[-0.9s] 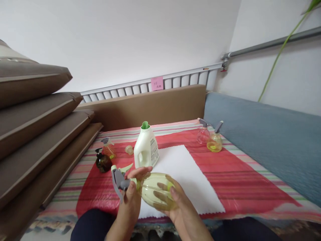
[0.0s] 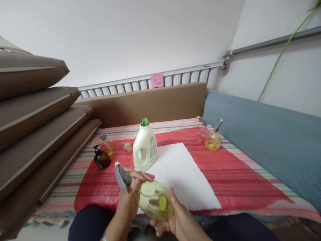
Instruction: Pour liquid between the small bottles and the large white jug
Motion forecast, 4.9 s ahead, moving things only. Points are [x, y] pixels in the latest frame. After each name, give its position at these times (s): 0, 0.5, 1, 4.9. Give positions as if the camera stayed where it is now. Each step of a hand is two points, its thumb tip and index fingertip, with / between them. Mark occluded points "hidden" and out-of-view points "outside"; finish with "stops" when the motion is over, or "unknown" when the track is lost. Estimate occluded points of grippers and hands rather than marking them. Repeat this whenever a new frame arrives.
right hand: [170, 186]/[151, 191] [168, 185]/[146, 198] [165, 199]/[150, 190] [216, 135]/[219, 134]

